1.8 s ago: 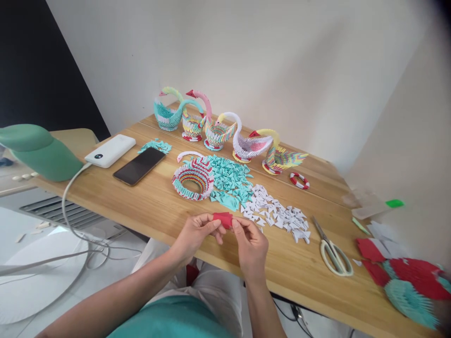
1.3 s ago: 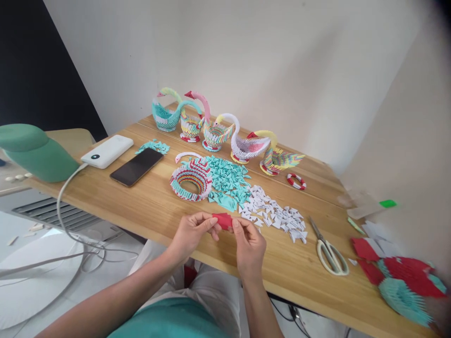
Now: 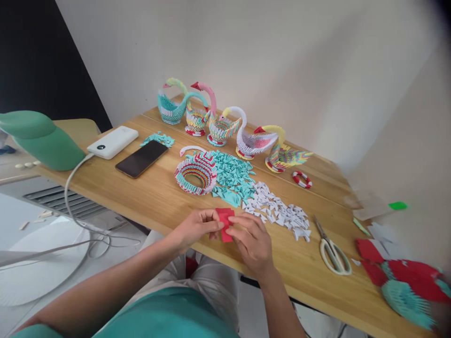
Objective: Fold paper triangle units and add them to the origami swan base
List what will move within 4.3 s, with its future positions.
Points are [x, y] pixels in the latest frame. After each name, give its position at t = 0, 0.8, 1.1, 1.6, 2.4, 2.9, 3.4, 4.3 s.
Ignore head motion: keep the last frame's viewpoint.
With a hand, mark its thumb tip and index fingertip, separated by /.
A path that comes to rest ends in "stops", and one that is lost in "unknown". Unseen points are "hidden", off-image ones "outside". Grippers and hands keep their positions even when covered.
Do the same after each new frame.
small red folded paper: [226, 223] [225, 217] [225, 217] [225, 217] [230, 215] [232, 213] [233, 214] [233, 216]
left hand: [227, 223]/[219, 230] [224, 226]/[223, 235] [226, 228]/[227, 233] [222, 229]/[219, 238] [229, 219]/[226, 224] [230, 214]/[227, 213] [233, 213]/[229, 221] [232, 220]/[228, 231]
right hand: [234, 231]/[224, 231] [230, 223]/[230, 224] [229, 223]/[227, 214] [227, 225]/[222, 221] [234, 215]/[229, 221] [239, 217]/[235, 210] [244, 222]/[235, 224] [239, 218]/[238, 222]

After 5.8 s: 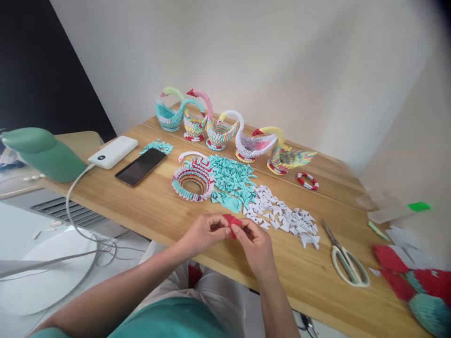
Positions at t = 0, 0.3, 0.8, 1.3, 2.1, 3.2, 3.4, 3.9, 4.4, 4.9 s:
left hand: [235, 230]/[227, 235] [232, 230]/[227, 235] [233, 233]/[228, 239] [228, 217]/[223, 225] [232, 228]/[227, 232] [230, 225]/[226, 233] [230, 224]/[226, 232] [233, 226]/[227, 235] [229, 226]/[226, 233] [230, 221]/[228, 229]
right hand: [233, 225]/[230, 228] [231, 224]/[231, 228] [237, 218]/[233, 229] [238, 223]/[236, 216] [235, 223]/[234, 222] [239, 233]/[226, 232] [241, 233]/[228, 230] [239, 231]/[229, 228] [241, 233]/[226, 232] [240, 225]/[233, 220]

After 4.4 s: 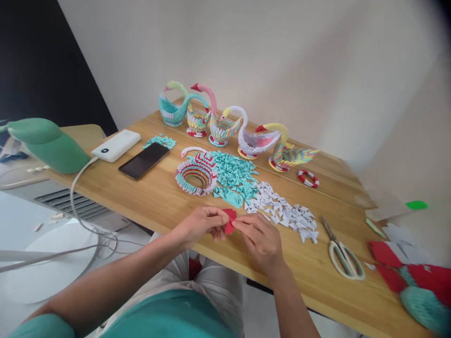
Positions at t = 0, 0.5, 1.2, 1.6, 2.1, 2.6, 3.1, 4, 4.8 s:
small red folded paper: [230, 221] [233, 219] [234, 217] [241, 213] [242, 213] [237, 214] [242, 219] [239, 216] [241, 212]
left hand: [233, 219]/[230, 226] [233, 215]/[231, 222] [234, 223]/[232, 231] [238, 215]/[236, 223] [242, 213]/[241, 219] [242, 222]/[239, 231] [242, 224]/[241, 230] [241, 225]/[238, 234] [242, 212]/[238, 219]
right hand: [244, 227]/[230, 225] [244, 219]/[236, 214] [238, 216]/[238, 225] [253, 206]/[245, 210] [248, 210]/[243, 219] [245, 214]/[244, 224] [249, 215]/[244, 225] [248, 215]/[244, 227] [246, 213]/[243, 220]

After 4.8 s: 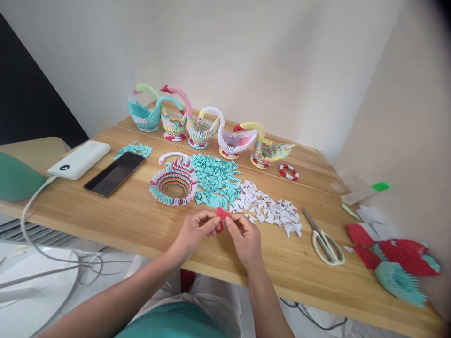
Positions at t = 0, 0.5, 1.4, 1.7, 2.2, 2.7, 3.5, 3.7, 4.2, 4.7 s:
small red folded paper: [222, 218] [222, 220] [219, 222] [219, 223] stops
left hand: [222, 218]/[219, 226] [223, 225]/[219, 228] [217, 220]/[215, 229] [216, 218]/[215, 230] [216, 223]/[214, 233] [213, 225]/[214, 234] [215, 223]/[214, 228] stops
right hand: [227, 218]/[225, 225] [224, 218]/[223, 221] [222, 217]/[222, 222] [225, 220]/[221, 221] [223, 226]/[217, 228] [221, 223]/[221, 227] [220, 219]/[221, 212] [222, 218]/[218, 216] [220, 219]/[222, 226] [220, 221]/[224, 227]

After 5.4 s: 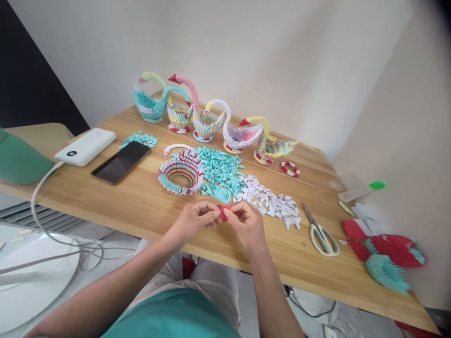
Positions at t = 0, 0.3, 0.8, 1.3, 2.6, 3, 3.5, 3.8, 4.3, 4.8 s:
left hand: [223, 212]/[219, 217] [223, 213]/[221, 219] [220, 206]/[220, 213] [219, 205]/[220, 217] [221, 217]/[223, 222] [220, 218]/[223, 225] [219, 215]/[221, 225] [220, 218]/[222, 226] [219, 211]/[220, 218] [218, 214]/[218, 224]
right hand: [225, 210]/[228, 215] [223, 209]/[223, 212] [229, 209]/[225, 210] [234, 216]/[228, 215] [228, 211]/[226, 205] [227, 212]/[222, 205] [225, 212]/[221, 208] [227, 209]/[224, 219] [226, 213]/[225, 213] [226, 213]/[225, 215]

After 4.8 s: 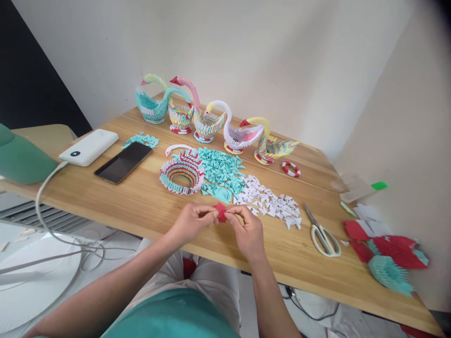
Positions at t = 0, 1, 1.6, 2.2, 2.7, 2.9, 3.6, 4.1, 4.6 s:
small red folded paper: [221, 212] [223, 212] [230, 208] [233, 200] [232, 197] [234, 199] [235, 202] stops
left hand: [219, 213]/[218, 224] [221, 213]/[218, 222] [230, 210]/[227, 215] [234, 200]/[228, 206] [233, 196]/[228, 203] [234, 199]/[231, 205] [233, 193]/[231, 210] [237, 199]/[230, 209] [234, 196]/[228, 206]
right hand: [227, 212]/[225, 215] [230, 208]/[225, 200] [232, 201]/[232, 208] [234, 195]/[236, 202] [233, 194]/[233, 193] [235, 191]/[235, 201] [244, 203]/[237, 201] [239, 202]/[236, 210] [239, 199]/[232, 207]

